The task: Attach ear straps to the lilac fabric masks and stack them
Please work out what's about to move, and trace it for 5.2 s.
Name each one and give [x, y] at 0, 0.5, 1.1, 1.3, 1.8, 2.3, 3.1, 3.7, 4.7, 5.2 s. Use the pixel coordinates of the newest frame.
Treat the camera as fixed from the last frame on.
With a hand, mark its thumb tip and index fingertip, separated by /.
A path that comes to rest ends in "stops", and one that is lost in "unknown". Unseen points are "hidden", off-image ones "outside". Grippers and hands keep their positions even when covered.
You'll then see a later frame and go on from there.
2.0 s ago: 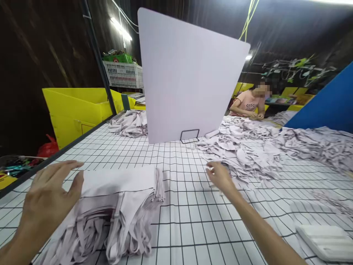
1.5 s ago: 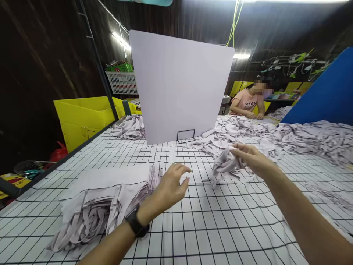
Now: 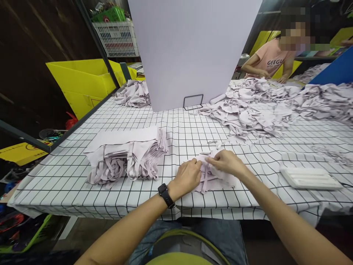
lilac fabric mask with straps: [214, 175] [215, 170] [206, 173] [207, 164] [211, 145] [213, 175] [220, 166] [215, 170] hidden [263, 213]
left hand: [197, 171]/[199, 171] [198, 169]/[199, 171] [206, 144]/[208, 148] [203, 132]/[205, 137] [167, 122]/[172, 124] [182, 158]/[187, 158] [196, 167]/[192, 166] [184, 151]/[174, 148] unknown
right hand: [207, 162]/[217, 169] [219, 136]/[216, 140] [210, 154]/[210, 136] [218, 155]/[216, 143] [249, 147]/[248, 147] [229, 167]/[232, 169] [245, 151]/[248, 157] [259, 165]/[252, 168] unknown

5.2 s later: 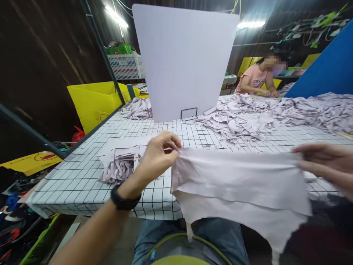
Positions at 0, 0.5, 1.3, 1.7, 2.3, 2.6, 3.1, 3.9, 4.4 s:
lilac fabric mask with straps: [240, 188] [214, 172] [204, 169] [204, 170] [207, 169] [212, 170] [210, 169] [208, 165] [208, 165]
left hand: [176, 152]/[181, 150] [192, 160]/[198, 157] [243, 191]/[246, 180] [243, 190]/[246, 179] [242, 187]/[246, 177] [247, 199]/[256, 201] [238, 199]/[240, 204] [222, 177]/[222, 178] [223, 171]/[223, 175]
right hand: [275, 161]/[274, 154] [245, 162]/[245, 161] [247, 211]/[243, 222] [272, 257]/outside outside [270, 220]/[255, 217] [241, 205]/[234, 208] [237, 176]/[236, 188] [229, 168]/[230, 179]

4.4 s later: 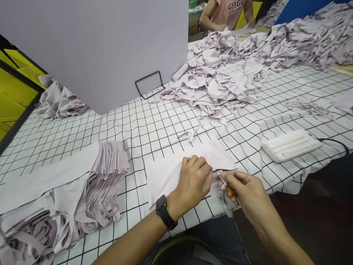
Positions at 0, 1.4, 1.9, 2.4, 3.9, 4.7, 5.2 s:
lilac fabric mask with straps: [189, 168] [196, 181] [190, 191] [186, 202] [188, 186] [190, 175] [188, 174]
left hand: [211, 170]/[211, 175] [162, 206]/[172, 202] [183, 224]/[183, 211] [180, 224]/[183, 216] [186, 242]/[186, 252] [179, 188]/[182, 189] [181, 188]/[183, 193]
right hand: [218, 171]/[221, 184] [184, 238]/[185, 228] outside outside [190, 248]/[183, 232] [187, 207]/[192, 209] [178, 189]/[186, 193]

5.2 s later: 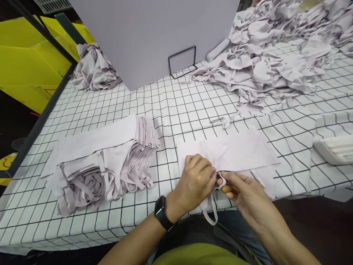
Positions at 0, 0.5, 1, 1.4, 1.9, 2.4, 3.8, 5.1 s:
lilac fabric mask with straps: [226, 159] [226, 157] [226, 157] [226, 157] [225, 157] [226, 157] [222, 158] [124, 198]
left hand: [215, 171]/[215, 176] [215, 173]/[214, 178] [216, 173]/[214, 180] [216, 172]/[214, 178] [215, 173]/[214, 178] [214, 172]/[212, 179] [185, 149]/[183, 146] unknown
right hand: [221, 170]/[220, 177] [221, 168]/[219, 176] [219, 168]/[224, 181] [218, 168]/[223, 179] [217, 167]/[223, 179] [213, 172]/[223, 184] [261, 133]/[262, 134] unknown

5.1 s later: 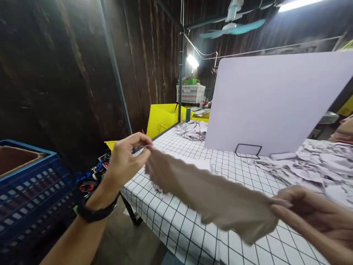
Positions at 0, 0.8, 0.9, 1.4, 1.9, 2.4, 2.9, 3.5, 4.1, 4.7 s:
lilac fabric mask with straps: [207, 195] [186, 167] [187, 167] [176, 162] stops
lilac fabric mask with straps: hidden hidden hidden hidden [344, 198] [301, 162] outside [313, 209] [294, 229] [282, 207]
left hand: [149, 150]/[154, 148] [166, 154]/[169, 152] [166, 151]/[168, 150] [238, 185]/[243, 188] [284, 216]/[290, 224] [290, 182]/[300, 177] [314, 180]/[312, 167] [250, 173]/[261, 173] [247, 188]/[248, 190] [271, 191]/[287, 198]

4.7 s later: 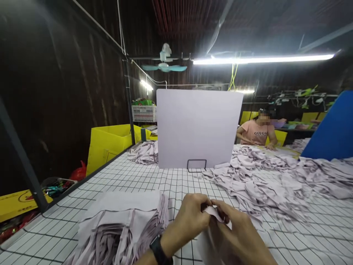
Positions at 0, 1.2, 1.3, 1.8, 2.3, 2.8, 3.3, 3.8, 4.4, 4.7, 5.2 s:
lilac fabric mask with straps: [216, 232] [251, 212] [250, 215] [259, 214] [273, 219] outside outside hidden outside outside outside
left hand: [207, 216]/[218, 218] [196, 191]/[196, 187] [190, 190]/[201, 193] [207, 191]/[201, 196] [190, 173]/[197, 171] [190, 205]/[187, 207] [195, 228]/[195, 218] outside [186, 236]/[191, 220] outside outside
right hand: [214, 218]/[204, 207] [307, 194]/[302, 197] [304, 194]/[303, 197] [323, 194]/[326, 195] outside outside outside unknown

